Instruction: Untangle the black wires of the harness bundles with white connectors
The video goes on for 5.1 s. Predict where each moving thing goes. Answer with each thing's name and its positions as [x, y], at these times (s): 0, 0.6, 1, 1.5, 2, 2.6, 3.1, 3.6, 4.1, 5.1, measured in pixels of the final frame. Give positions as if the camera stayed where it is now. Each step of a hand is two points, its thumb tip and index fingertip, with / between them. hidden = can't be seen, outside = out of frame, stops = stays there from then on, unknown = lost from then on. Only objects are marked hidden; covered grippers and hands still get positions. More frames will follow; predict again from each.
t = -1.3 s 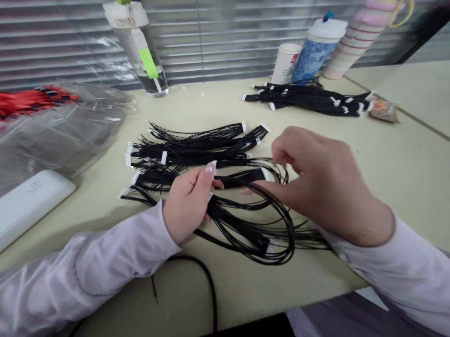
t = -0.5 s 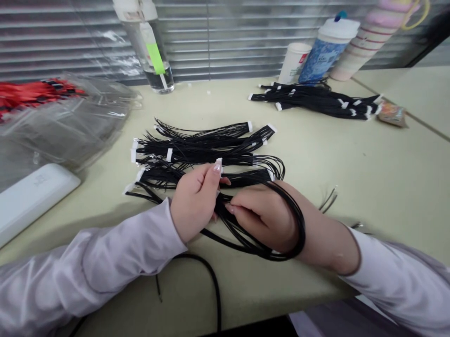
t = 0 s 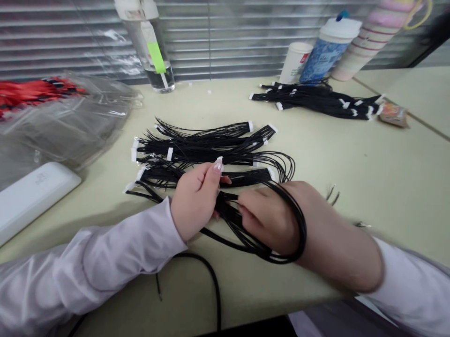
black wire harness with white connectors: [240, 225] [244, 219] [245, 220] [247, 224] [247, 226] [242, 219] [242, 217] [243, 215] [245, 225] [248, 228]
left hand: [222, 162]/[227, 183] [224, 169]/[228, 186] [223, 175]/[228, 191] [230, 181]/[226, 202] [222, 171]/[223, 189] [213, 159]/[216, 179] [215, 159]/[219, 180] [214, 159]/[220, 182] [224, 177]/[228, 195] [231, 182]/[228, 204]
right hand: [250, 204]/[257, 213] [301, 141]/[296, 103] [255, 178]/[256, 192] [249, 183]/[253, 197] [272, 163]/[272, 150] [262, 201]/[287, 217] [274, 188]/[279, 200] [356, 132]/[384, 50] [254, 181]/[252, 189] [250, 190]/[249, 196]

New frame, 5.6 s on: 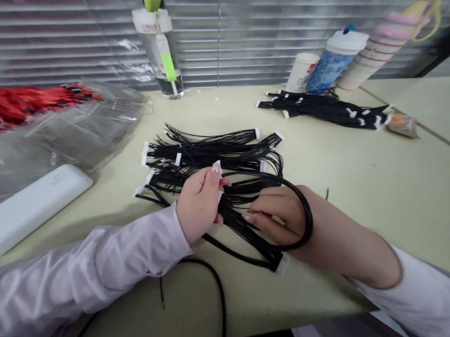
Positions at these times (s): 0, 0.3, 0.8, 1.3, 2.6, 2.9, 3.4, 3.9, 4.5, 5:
black wire harness with white connectors: [246, 227] [246, 226] [245, 231] [246, 229] [252, 229] [253, 228] [255, 231] [250, 230] [247, 225] [246, 226]
left hand: [223, 166]/[224, 185] [224, 167]/[226, 186] [227, 168]/[227, 188] [226, 167]/[230, 189] [230, 176]/[234, 193] [231, 177]/[234, 195] [235, 185]/[238, 202] [230, 174]/[232, 195] [219, 166]/[224, 186] [220, 166]/[226, 187]
right hand: [253, 220]/[268, 231] [243, 213]/[257, 226] [242, 215]/[239, 220] [252, 208]/[258, 218] [262, 182]/[267, 196] [260, 182]/[265, 196] [249, 186]/[246, 195] [267, 169]/[266, 136] [247, 215]/[253, 228] [239, 217]/[251, 229]

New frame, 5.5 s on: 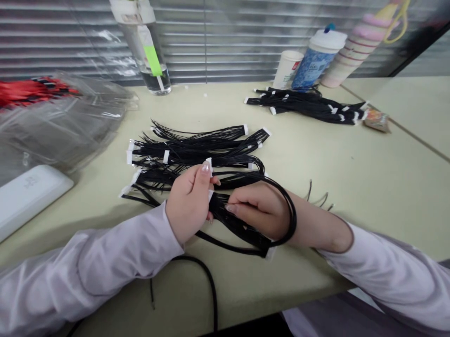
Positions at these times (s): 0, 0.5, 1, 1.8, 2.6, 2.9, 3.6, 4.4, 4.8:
black wire harness with white connectors: [237, 221] [237, 221] [241, 218] [242, 224] [242, 228] [243, 227] [240, 223] [240, 212] [238, 213]
left hand: [212, 162]/[216, 183] [210, 161]/[216, 183] [213, 163]/[219, 186] [222, 176]/[225, 197] [224, 181]/[227, 202] [227, 181]/[227, 201] [215, 158]/[218, 177] stops
right hand: [231, 207]/[245, 220] [237, 205]/[243, 216] [371, 110]/[357, 63] [247, 183]/[241, 190] [246, 183]/[239, 187] [243, 182]/[238, 189] [244, 220]/[269, 223] [238, 200]/[245, 210] [237, 201]/[248, 214]

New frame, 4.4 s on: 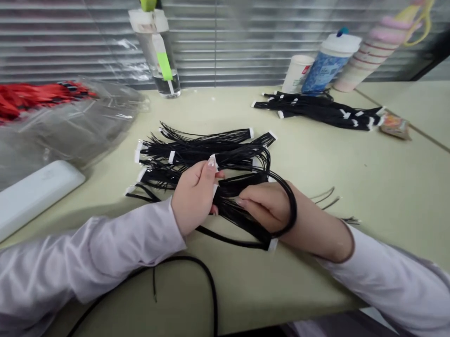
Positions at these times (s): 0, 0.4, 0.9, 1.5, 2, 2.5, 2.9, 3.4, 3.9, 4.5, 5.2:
black wire harness with white connectors: [240, 215] [238, 215] [238, 217] [240, 216] [241, 216] [242, 214] [246, 223] [246, 226] [243, 214] [241, 215] [241, 210]
left hand: [215, 158]/[222, 178] [215, 160]/[222, 180] [217, 162]/[223, 182] [218, 162]/[223, 182] [219, 161]/[223, 183] [219, 167]/[224, 187] [226, 185]/[229, 201] [231, 188]/[229, 206] [217, 165]/[222, 184] [212, 160]/[221, 180] [215, 162]/[222, 182]
right hand: [239, 203]/[245, 214] [238, 204]/[249, 217] [230, 208]/[239, 219] [260, 209]/[274, 219] [270, 193]/[280, 200] [284, 163]/[281, 144] [252, 186]/[250, 197] [247, 189]/[249, 202] [268, 190]/[290, 178] [241, 205]/[250, 222] [346, 136]/[331, 155]

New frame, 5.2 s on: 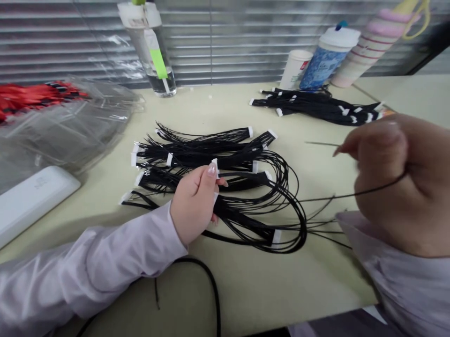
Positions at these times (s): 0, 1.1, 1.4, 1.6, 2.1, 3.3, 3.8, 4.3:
black wire harness with white connectors: [244, 214] [248, 223] [249, 223] [248, 224] [251, 228] [242, 215] [244, 208] [250, 210]
left hand: [216, 166]/[223, 185] [226, 184]/[231, 203] [225, 182]/[230, 203] [226, 182]/[231, 204] [231, 184]/[233, 204] [214, 161]/[221, 179] [216, 160]/[223, 179] [221, 164]/[227, 185]
right hand: [351, 137]/[335, 156] [265, 190]/[262, 196] [262, 193]/[261, 200] [265, 196]/[264, 205] [257, 191]/[257, 196] [250, 208]/[254, 217] [366, 137]/[361, 88] [348, 177]/[402, 66]

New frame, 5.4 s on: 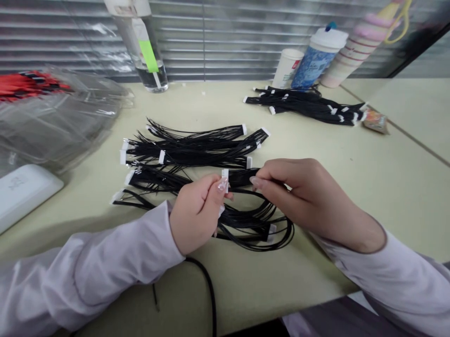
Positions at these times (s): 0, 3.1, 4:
left hand: [224, 179]/[230, 197] [215, 165]/[221, 186] [226, 180]/[229, 202]
right hand: [257, 184]/[264, 197] [317, 153]/[315, 117] [252, 187]/[247, 197]

